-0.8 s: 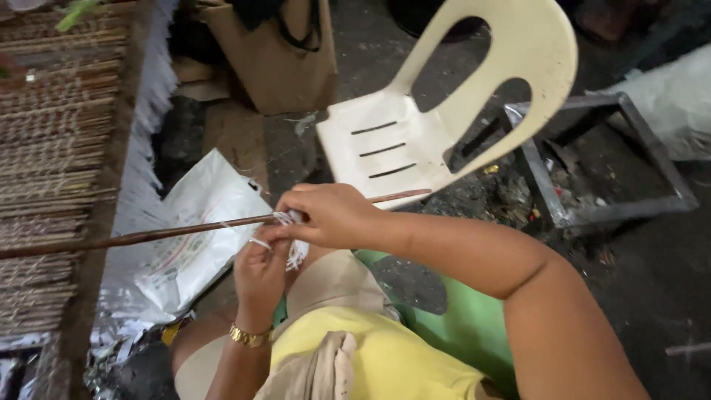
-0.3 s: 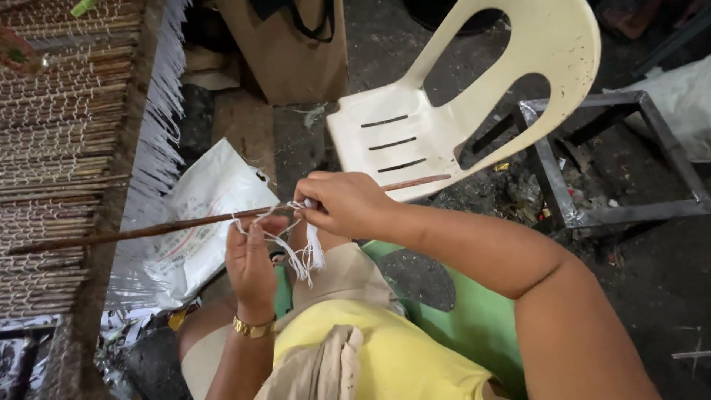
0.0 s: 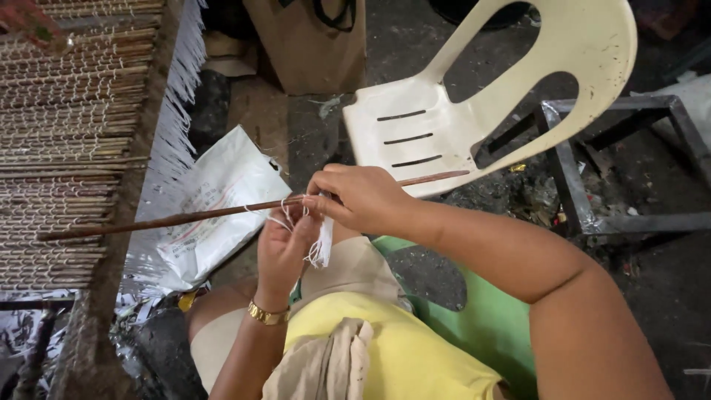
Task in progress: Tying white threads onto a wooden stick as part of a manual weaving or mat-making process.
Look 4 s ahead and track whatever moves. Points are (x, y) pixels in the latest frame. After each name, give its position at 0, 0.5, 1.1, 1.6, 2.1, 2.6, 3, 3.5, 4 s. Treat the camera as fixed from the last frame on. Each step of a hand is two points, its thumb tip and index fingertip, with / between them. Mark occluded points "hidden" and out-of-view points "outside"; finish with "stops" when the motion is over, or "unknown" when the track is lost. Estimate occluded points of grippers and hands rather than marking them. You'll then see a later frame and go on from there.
long brown wooden stick: (256, 207) (265, 209) (267, 210) (265, 205) (265, 209) (275, 212) stops
left hand: (304, 217)/(306, 208) (304, 215)/(310, 215) (305, 219)/(313, 218) (295, 215)/(309, 211) (291, 286)/(294, 280) stops

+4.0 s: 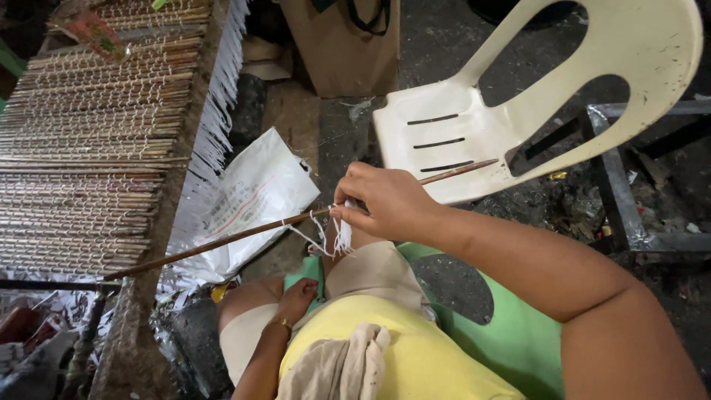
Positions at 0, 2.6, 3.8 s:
long brown wooden stick: (302, 217) (283, 213) (308, 204)
left hand: (317, 288)/(319, 283) (344, 370)/(370, 355) (313, 209)/(313, 195)
right hand: (337, 216)/(345, 207) (343, 203)/(348, 197) (367, 196)/(343, 190)

